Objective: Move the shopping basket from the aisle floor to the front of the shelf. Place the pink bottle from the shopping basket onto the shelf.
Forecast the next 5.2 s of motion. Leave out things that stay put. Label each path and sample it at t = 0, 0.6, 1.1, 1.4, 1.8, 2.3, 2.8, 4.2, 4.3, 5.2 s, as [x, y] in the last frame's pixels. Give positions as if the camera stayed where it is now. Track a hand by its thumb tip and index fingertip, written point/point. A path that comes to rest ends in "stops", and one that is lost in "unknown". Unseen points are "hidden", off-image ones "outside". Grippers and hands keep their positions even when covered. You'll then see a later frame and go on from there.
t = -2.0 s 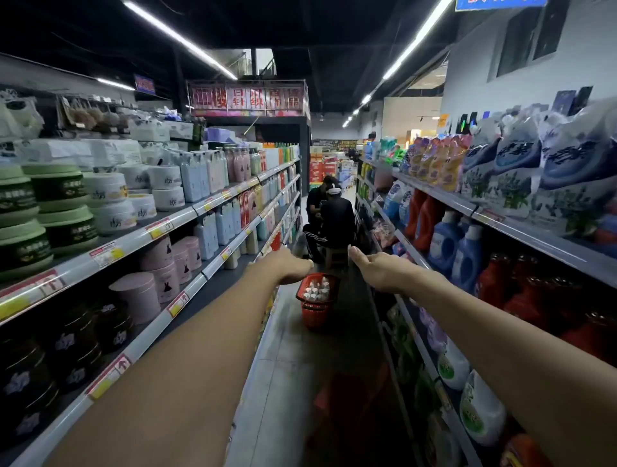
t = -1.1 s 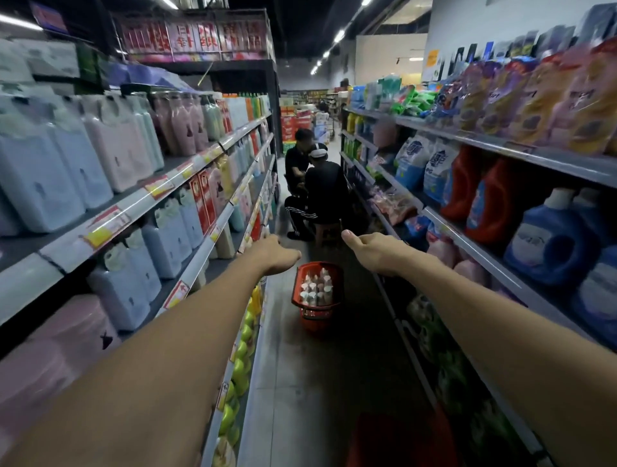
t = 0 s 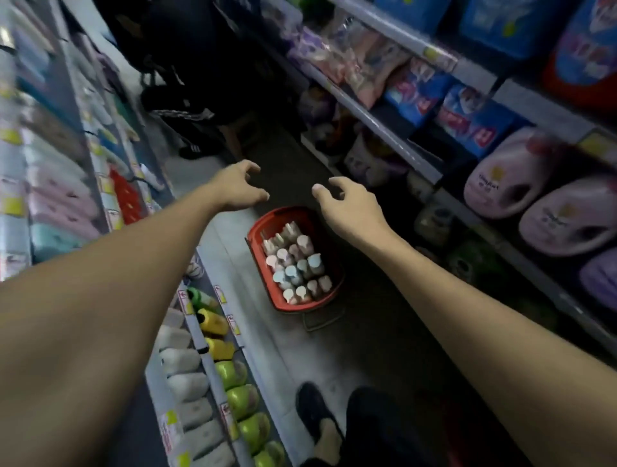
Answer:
red shopping basket: [295, 260] [295, 260] [299, 262] [296, 266] [299, 267] [315, 275] [357, 296] outside outside outside
left hand: [271, 196]/[258, 170] [282, 206]/[280, 197] [280, 223]/[280, 213] [273, 220]/[271, 214] [269, 221]/[267, 220] [292, 216]/[290, 220] [363, 221]/[360, 225] unknown
right hand: [316, 183]/[330, 176] [321, 207]/[325, 214] [328, 268]/[341, 279] [320, 291]/[326, 306] [325, 292]/[331, 295] [343, 306]/[352, 319] [371, 354]/[375, 373] [331, 446]/[324, 437] [328, 448]/[323, 436] [331, 460]/[314, 431]

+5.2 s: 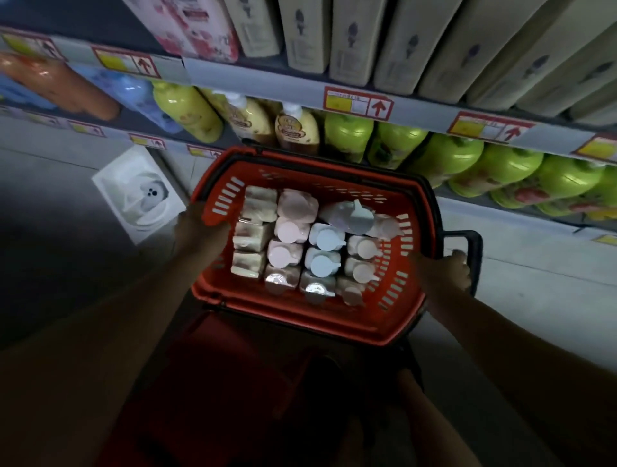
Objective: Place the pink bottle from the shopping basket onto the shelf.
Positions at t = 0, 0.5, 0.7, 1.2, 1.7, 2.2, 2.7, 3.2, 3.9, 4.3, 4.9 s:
red shopping basket: [316, 246] [308, 258] stops
pink pump bottle: [297, 206] [297, 206] [297, 206] [297, 206] [297, 206] [297, 206] [297, 206] [297, 206] [291, 220] [256, 234] outside
left hand: [228, 221]/[223, 216] [263, 318]/[249, 291] [209, 372]/[194, 320] [114, 369]/[120, 282] [259, 224]/[273, 197] [295, 227]/[304, 211] [264, 261]/[269, 239] [270, 236]/[270, 210] [274, 247]/[277, 213] [309, 297]/[240, 216] unknown
right hand: [404, 252]/[440, 254] [369, 355]/[378, 310] [452, 455]/[443, 371] [422, 406]/[418, 373] [282, 253]/[304, 234] [288, 248]/[296, 239] [306, 237]/[308, 225] [297, 228]/[300, 194] [276, 228]/[291, 196] [156, 234]/[223, 247] outside/[96, 379]

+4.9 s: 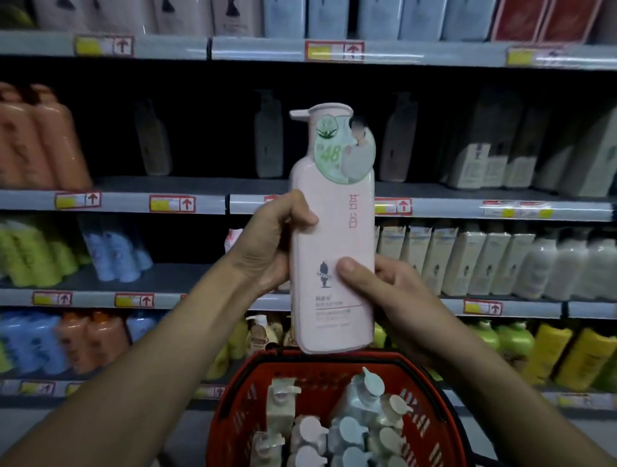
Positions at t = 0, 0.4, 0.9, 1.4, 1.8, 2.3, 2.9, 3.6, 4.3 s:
pink pump bottle: [332, 246] [360, 246] [377, 143] [407, 150] [412, 150] [411, 146] [404, 148] stops
pink pump bottle: [309, 432] [309, 432] [309, 432] [309, 432] [309, 432] [309, 432] [309, 432] [309, 432] [314, 397]
left hand: [318, 228]/[353, 205] [358, 263]/[346, 228] [377, 160]/[369, 143] [404, 161]/[393, 137] [412, 165]/[398, 147] [407, 166]/[392, 150] [351, 278]/[350, 266] [309, 390]/[317, 378] [297, 370]/[304, 355]
right hand: [337, 272]/[329, 270] [359, 264]/[364, 249] [382, 153]/[386, 132] [409, 158]/[416, 149] [412, 164]/[424, 161] [417, 158]/[432, 159] [359, 292]/[366, 290] [304, 424]/[303, 415] [310, 391]/[307, 374]

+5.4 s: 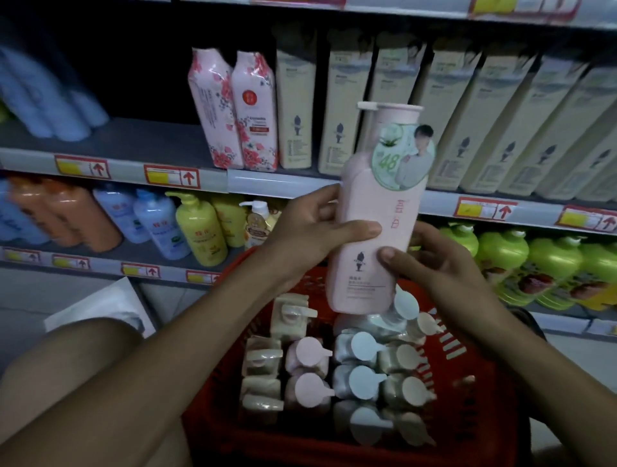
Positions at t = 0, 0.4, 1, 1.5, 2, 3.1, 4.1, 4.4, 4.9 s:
pink pump bottle: [371, 221] [473, 87] outside outside outside hidden hidden hidden hidden
pink pump bottle: [308, 355] [308, 355] [308, 355] [308, 355] [308, 355] [308, 355] [313, 348] [314, 333] [336, 274]
beige square pump bottle: [291, 316] [291, 316] hidden hidden hidden [325, 309] [316, 317] stops
left hand: [371, 233]/[363, 201] [447, 122]/[412, 70] outside outside outside [329, 300]/[333, 276] [297, 264]/[315, 264] [285, 245]/[300, 247] [351, 301]/[325, 258]
right hand: [386, 253]/[386, 225] [506, 126]/[497, 85] outside outside outside [350, 340]/[343, 319] [318, 368]/[299, 331] [316, 332]/[320, 301] [327, 249]/[360, 250]

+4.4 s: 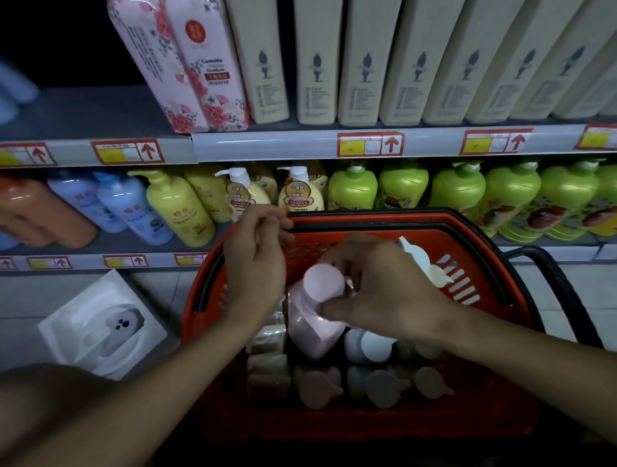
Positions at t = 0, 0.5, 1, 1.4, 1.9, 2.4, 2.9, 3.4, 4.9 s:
pink pump bottle: [317, 313] [334, 243] [333, 207] outside hidden outside outside outside outside
pink pump bottle: [317, 387] [317, 387] [317, 387] [317, 387] hidden hidden hidden hidden [324, 345]
left hand: [271, 216]/[288, 216] [355, 269]/[320, 225] [332, 191]/[322, 156] [362, 68]/outside unknown
right hand: [319, 310]/[319, 274] [319, 216]/[359, 210] [342, 240]/[333, 207] [386, 28]/outside unknown

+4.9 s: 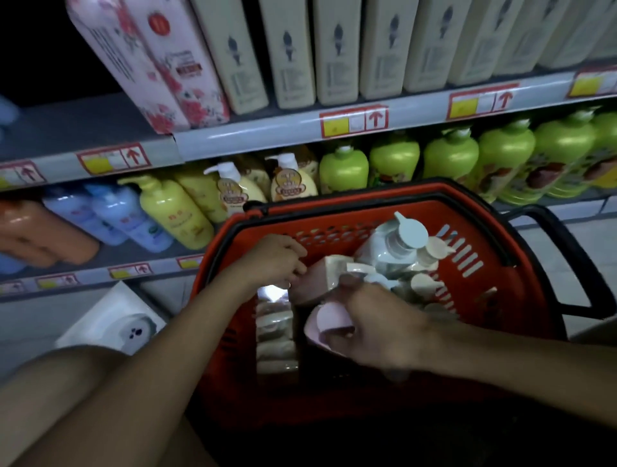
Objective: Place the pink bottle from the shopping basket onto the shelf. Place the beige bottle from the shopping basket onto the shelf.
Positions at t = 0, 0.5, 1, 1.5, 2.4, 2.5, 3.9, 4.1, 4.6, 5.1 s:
pink pump bottle: [328, 325] [359, 213] [329, 195] hidden outside outside hidden hidden hidden hidden
beige square pump bottle: [323, 277] [323, 277] [323, 277] hidden hidden hidden [335, 268] [338, 271] [334, 271] [339, 275]
left hand: [298, 251]/[307, 257] [382, 259]/[346, 176] [320, 179]/[330, 157] outside outside outside [320, 253]/[331, 227] [326, 275]/[339, 252] [323, 311]/[339, 285] [334, 286]/[347, 260]
right hand: [320, 335]/[324, 320] [359, 133]/[395, 166] [345, 190]/[330, 209] unknown

